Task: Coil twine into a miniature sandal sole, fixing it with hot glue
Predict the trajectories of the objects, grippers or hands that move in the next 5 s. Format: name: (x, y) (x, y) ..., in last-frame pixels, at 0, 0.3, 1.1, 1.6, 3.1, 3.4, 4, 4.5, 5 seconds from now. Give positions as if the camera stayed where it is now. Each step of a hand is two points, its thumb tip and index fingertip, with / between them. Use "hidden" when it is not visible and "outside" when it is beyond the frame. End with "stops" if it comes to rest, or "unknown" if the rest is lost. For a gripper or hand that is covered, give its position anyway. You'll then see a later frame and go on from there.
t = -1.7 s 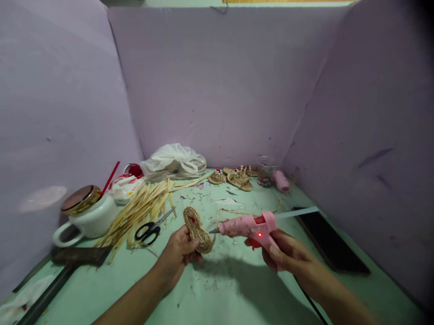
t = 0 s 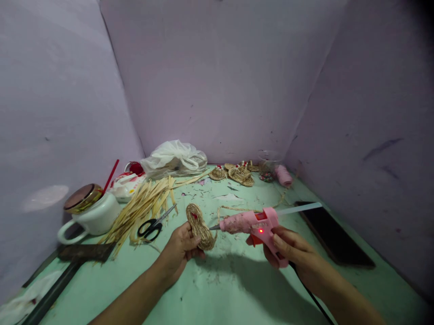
pink hot glue gun: (258, 224) (258, 224) (257, 226) (261, 229) (253, 232) (254, 229) stops
right hand: (269, 234)/(256, 245) (269, 236)/(255, 245) (265, 237)/(254, 243) (271, 241)/(267, 251) (265, 241)/(267, 256) (264, 240)/(262, 252) (263, 237)/(261, 253) (262, 236)/(259, 252) (262, 238)/(258, 250)

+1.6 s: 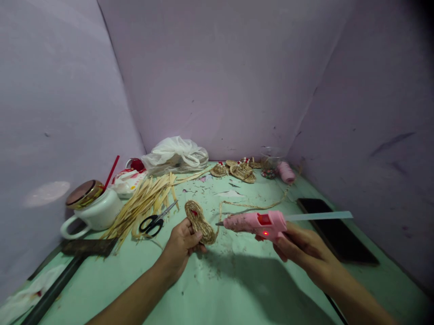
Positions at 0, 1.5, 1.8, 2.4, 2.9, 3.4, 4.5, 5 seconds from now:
coiled twine sandal sole: (199, 223) (201, 224) (201, 224) (203, 228) (204, 228) (205, 230) (205, 230) (199, 221)
pink hot glue gun: (263, 225) (255, 228) (256, 225) (256, 224) (256, 223) (255, 222) (256, 224) (285, 223)
left hand: (209, 231)/(206, 224) (210, 233)/(206, 225) (210, 234)/(207, 227) (211, 238)/(209, 228) (212, 239)/(210, 229) (212, 240)/(211, 230) (212, 240)/(212, 232) (207, 231)/(204, 225)
right hand: (273, 237)/(268, 248) (267, 237)/(269, 252) (266, 236)/(264, 248) (265, 233)/(262, 249) (264, 232)/(261, 248) (264, 234)/(260, 247) (263, 236)/(261, 246) (294, 233)/(298, 255)

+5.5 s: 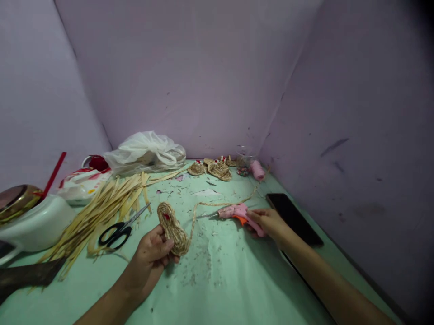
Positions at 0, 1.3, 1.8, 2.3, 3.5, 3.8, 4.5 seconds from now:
coiled twine sandal sole: (173, 228) (177, 237) (184, 241) (188, 236) (190, 244) (184, 249) (177, 256)
left hand: (180, 240)/(179, 230) (181, 252)/(174, 223) (187, 245)/(181, 231) (190, 239)/(193, 231) (195, 248)/(201, 245) (187, 253)/(192, 241) (166, 250)/(171, 241)
right hand: (244, 210)/(242, 213) (203, 231)/(202, 232) (213, 223)/(205, 230) (201, 244)/(204, 241) (196, 261)/(206, 258) (195, 259)/(201, 261) (201, 237)/(199, 232)

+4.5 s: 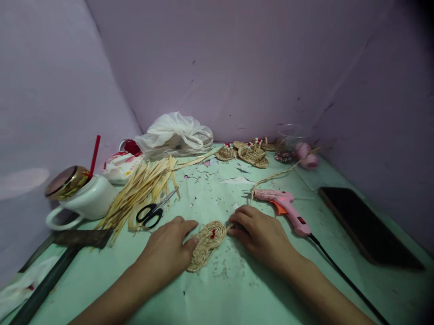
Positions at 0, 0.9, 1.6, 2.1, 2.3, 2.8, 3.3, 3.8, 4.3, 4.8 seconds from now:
left hand: (196, 237)/(200, 228) (198, 247)/(205, 242) (199, 249)/(206, 244) (206, 255)/(204, 244) (206, 255)/(204, 245) (210, 254)/(205, 245) (206, 251)/(205, 243) (203, 250)/(207, 240) (206, 252)/(209, 240) (200, 241)/(203, 238)
right hand: (233, 228)/(229, 223) (227, 254)/(225, 256) (216, 247)/(224, 258) (219, 245)/(221, 252) (222, 245)/(224, 252) (223, 246)/(224, 257) (220, 245)/(223, 254) (223, 247)/(222, 248) (217, 248)/(211, 247) (214, 248)/(210, 248)

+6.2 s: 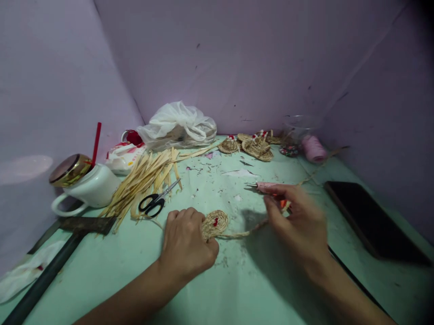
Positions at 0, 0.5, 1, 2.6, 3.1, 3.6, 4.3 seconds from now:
coiled twine sandal sole: (210, 227) (188, 196) (184, 191) (200, 204) stops
pink hot glue gun: (283, 192) (299, 193) (319, 195) (267, 211) (272, 206) (277, 200) (276, 196)
left hand: (205, 235)/(205, 224) (189, 204)/(185, 194) (187, 199)/(183, 191) (197, 214)/(197, 201) stops

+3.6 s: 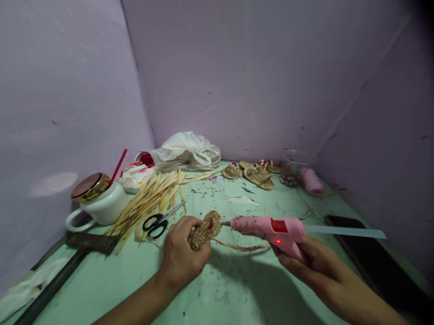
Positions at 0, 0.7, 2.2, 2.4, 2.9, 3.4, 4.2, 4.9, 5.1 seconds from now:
coiled twine sandal sole: (205, 230) (206, 232) (205, 231) (198, 221) (210, 237) (216, 266) (217, 271) stops
pink hot glue gun: (279, 232) (278, 227) (294, 218) (319, 229) (275, 231) (278, 234) stops
left hand: (202, 240)/(203, 227) (203, 241)/(205, 227) (202, 238)/(203, 225) (198, 230)/(195, 220) (206, 247)/(206, 235) (206, 277)/(211, 263) (206, 283)/(211, 270) stops
right hand: (277, 253)/(264, 241) (276, 248)/(274, 249) (291, 240)/(291, 242) (319, 255)/(306, 259) (282, 239)/(292, 250) (245, 298)/(246, 290) (248, 277)/(246, 282) (250, 271)/(243, 272) (249, 269)/(240, 271)

